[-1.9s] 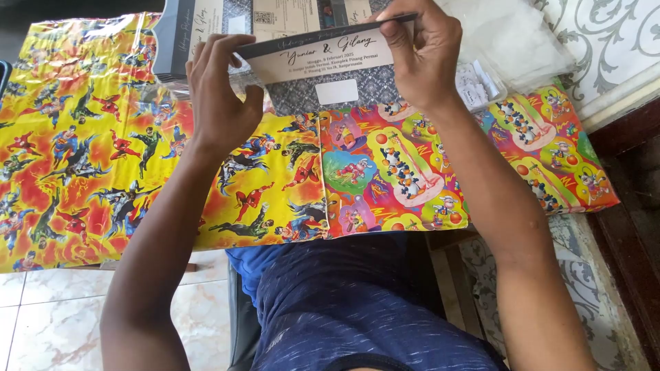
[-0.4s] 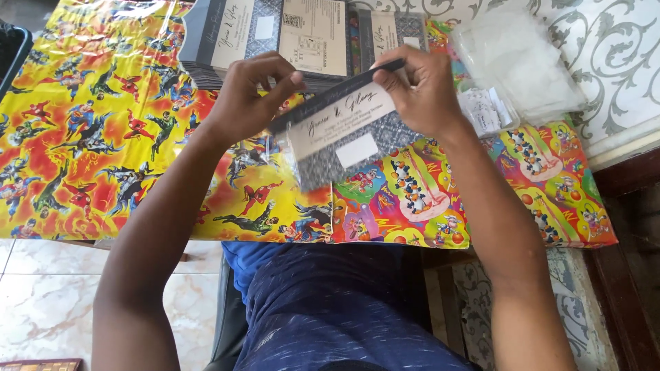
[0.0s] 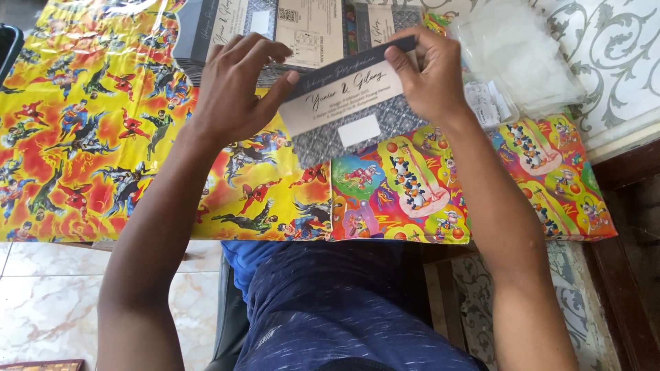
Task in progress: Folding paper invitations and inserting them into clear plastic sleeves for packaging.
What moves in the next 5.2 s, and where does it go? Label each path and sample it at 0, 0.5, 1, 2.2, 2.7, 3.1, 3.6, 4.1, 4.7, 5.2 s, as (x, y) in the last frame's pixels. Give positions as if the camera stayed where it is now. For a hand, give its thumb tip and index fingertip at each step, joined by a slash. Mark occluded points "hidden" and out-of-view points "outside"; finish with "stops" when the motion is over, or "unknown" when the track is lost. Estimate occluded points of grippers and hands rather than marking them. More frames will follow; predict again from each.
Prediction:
navy and cream invitation card: (353, 101) (353, 97) (359, 67) (371, 80) (382, 65) (385, 67) (375, 71) (374, 65) (352, 76) (332, 66)
clear plastic sleeve: (237, 132) (234, 131) (224, 87) (246, 111) (260, 77) (265, 73) (270, 83) (273, 71) (296, 83) (289, 72)
left hand: (295, 75)/(289, 57) (277, 91)/(271, 77) (276, 67)/(275, 73) (302, 44)/(307, 48) (342, 109)/(318, 9) (345, 130)/(328, 28) (359, 135)/(337, 36) (352, 132)/(334, 27) (366, 134)/(347, 41) (357, 122)/(336, 32)
right hand: (385, 48)/(385, 49) (387, 46)/(389, 48) (416, 24)/(415, 23) (413, 28)/(414, 23) (430, 22)/(428, 7) (434, 20)/outside (419, 26)/(416, 25) (423, 22)/(421, 20) (406, 27)/(398, 28) (406, 34)/(406, 28)

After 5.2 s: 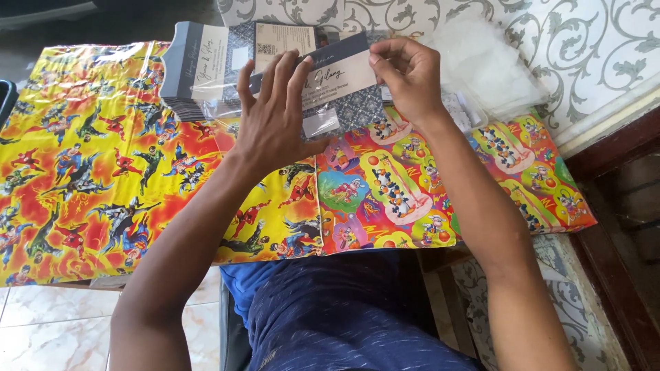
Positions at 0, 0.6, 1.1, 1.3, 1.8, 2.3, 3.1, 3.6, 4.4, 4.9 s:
navy and cream invitation card: (307, 92) (276, 104) (270, 106) (268, 110) (269, 115) (271, 121) (266, 131) (266, 136) stops
clear plastic sleeve: (268, 101) (272, 106) (270, 106) (270, 109) (272, 113) (273, 119) (268, 130) (268, 135) stops
small white paper label: hidden hidden hidden hidden hidden hidden hidden (451, 116) (369, 84) (325, 111)
left hand: (336, 140)/(306, 62) (344, 144)/(310, 67) (337, 143)/(310, 66) (342, 143)/(311, 67) (340, 143)/(314, 71) (338, 140)/(308, 68) (307, 102)/(308, 85) (309, 100)/(304, 97) (312, 102)/(310, 101) (310, 97)/(307, 95)
right hand: (371, 58)/(370, 52) (343, 92)/(349, 76) (344, 93)/(348, 81) (339, 98)/(341, 88) (333, 105)/(337, 91) (328, 111)/(335, 90) (439, 98)/(447, 90) (449, 123)/(460, 114) (375, 80)/(378, 72) (328, 105)/(336, 102)

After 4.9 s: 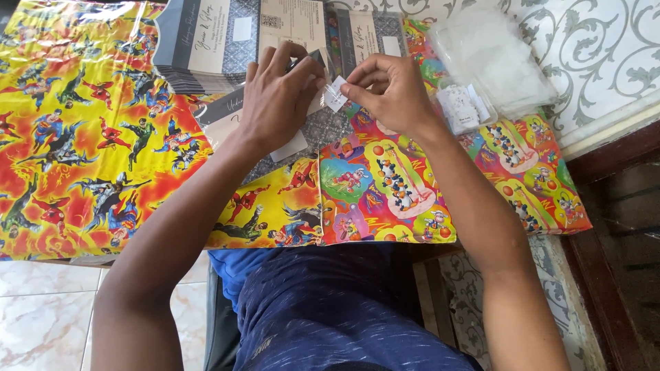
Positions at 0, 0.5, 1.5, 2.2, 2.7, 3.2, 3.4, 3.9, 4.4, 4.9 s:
navy and cream invitation card: (273, 117) (274, 114) (267, 108) (276, 112) (290, 118) (343, 144) (347, 149) (354, 159) stops
clear plastic sleeve: (275, 116) (276, 113) (270, 106) (278, 110) (292, 115) (343, 141) (347, 146) (354, 157) stops
small white paper label: (336, 94) (318, 126) (312, 116) (318, 120) (326, 115) (363, 117) (363, 124) (360, 133) stops
left hand: (322, 77)/(318, 75) (319, 68)/(313, 68) (307, 59)/(306, 50) (315, 66)/(314, 46) (304, 62)/(277, 25) (309, 76)/(307, 78) (302, 90)/(307, 92) (296, 102)/(299, 105) (300, 106)/(313, 103) (300, 108)/(318, 105)
right hand: (340, 88)/(348, 85) (340, 87)/(346, 70) (351, 93)/(349, 82) (359, 91)/(360, 95) (342, 99)/(341, 73) (361, 77)/(354, 78) (360, 91)/(354, 85) (356, 103)/(351, 96) (356, 106)/(339, 98) (356, 105)/(337, 102)

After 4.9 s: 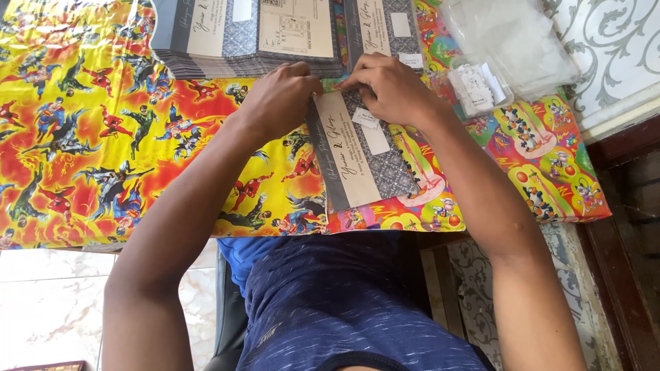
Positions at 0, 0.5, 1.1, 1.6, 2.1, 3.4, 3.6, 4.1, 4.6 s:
navy and cream invitation card: (361, 146) (362, 146) (362, 147) (361, 149) (374, 146) (387, 144) stops
clear plastic sleeve: (361, 146) (362, 146) (362, 147) (361, 149) (374, 146) (387, 144) stops
small white paper label: (365, 118) (365, 119) (365, 118) (365, 121) (371, 115) hidden hidden (382, 113) hidden
left hand: (303, 93)/(322, 90) (305, 97)/(307, 104) (311, 110)/(307, 109) (314, 113)/(307, 111) (298, 111)/(324, 122) (315, 126)/(321, 133) (311, 125)/(322, 129) (320, 124)/(320, 132) (318, 123)/(319, 133)
right hand: (361, 88)/(342, 86) (363, 90)/(344, 90) (364, 95)/(347, 93) (367, 97)/(345, 94) (375, 108)/(370, 101) (329, 112)/(357, 110) (322, 124)/(350, 122) (370, 84)/(397, 97) (344, 104)/(372, 112)

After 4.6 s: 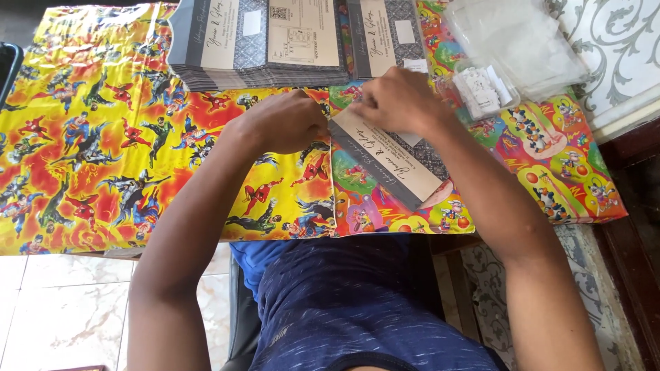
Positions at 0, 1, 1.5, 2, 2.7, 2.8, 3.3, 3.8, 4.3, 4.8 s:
navy and cream invitation card: (390, 147) (390, 153) (393, 148) (393, 150) (391, 145) (391, 145) (390, 146) (390, 145) (392, 144) (382, 133)
clear plastic sleeve: (390, 147) (390, 153) (393, 148) (393, 150) (391, 145) (391, 145) (390, 146) (390, 145) (392, 144) (382, 133)
small white paper label: hidden hidden hidden hidden hidden (387, 117) (387, 117) (387, 116) (387, 115) (372, 105)
left hand: (325, 128)/(326, 138) (327, 132)/(330, 137) (327, 133)/(330, 136) (327, 134)/(330, 137) (325, 135)/(331, 137) (322, 126)/(331, 138) (324, 129)/(330, 137) (320, 126)/(331, 137) (323, 126)/(327, 134) (327, 144)/(319, 97)
right hand: (350, 110)/(378, 117) (332, 123)/(351, 128) (363, 98)/(389, 115) (356, 103)/(387, 113) (362, 98)/(384, 113) (370, 92)/(392, 99) (346, 110)/(376, 121) (345, 110)/(377, 116) (379, 76)/(418, 95) (379, 82)/(377, 70)

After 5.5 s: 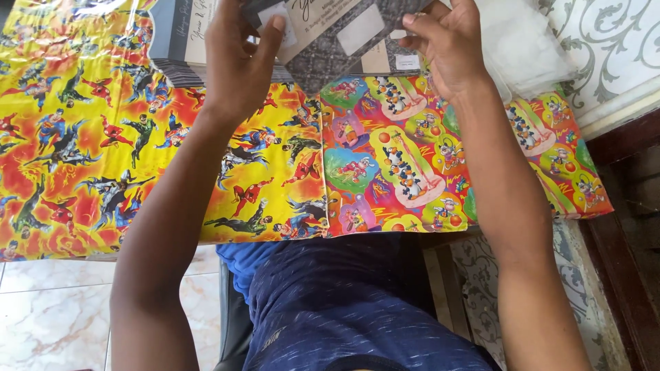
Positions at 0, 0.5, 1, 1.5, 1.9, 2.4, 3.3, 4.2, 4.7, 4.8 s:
navy and cream invitation card: (335, 23) (342, 59) (347, 62) (342, 64) (345, 64) (335, 41) (321, 55) (328, 45) (367, 30) (381, 30)
clear plastic sleeve: (335, 23) (342, 59) (347, 62) (342, 64) (345, 64) (335, 41) (321, 55) (328, 45) (367, 30) (381, 30)
small white paper label: (276, 23) (295, 95) (300, 98) (294, 93) (298, 95) (329, 85) (350, 90) (364, 63) (402, 32) (414, 31)
left hand: (277, 18)/outside (280, 22)/(286, 17) (301, 34)/(291, 22) (300, 38)/(286, 17) (308, 46)/(290, 20) (305, 41)/(298, 20) (316, 56)/(298, 37) (295, 41)/(295, 36) (295, 31)/(287, 13) (291, 31)/(280, 11)
right hand: (404, 20)/outside (387, 36)/(392, 5) (388, 38)/(386, 17) (385, 49)/(390, 24) (391, 53)/(396, 42) (404, 23)/(411, 1) (357, 68)/(351, 60) (373, 44)/(368, 43) (413, 13)/(412, 11) (422, 14)/(427, 18)

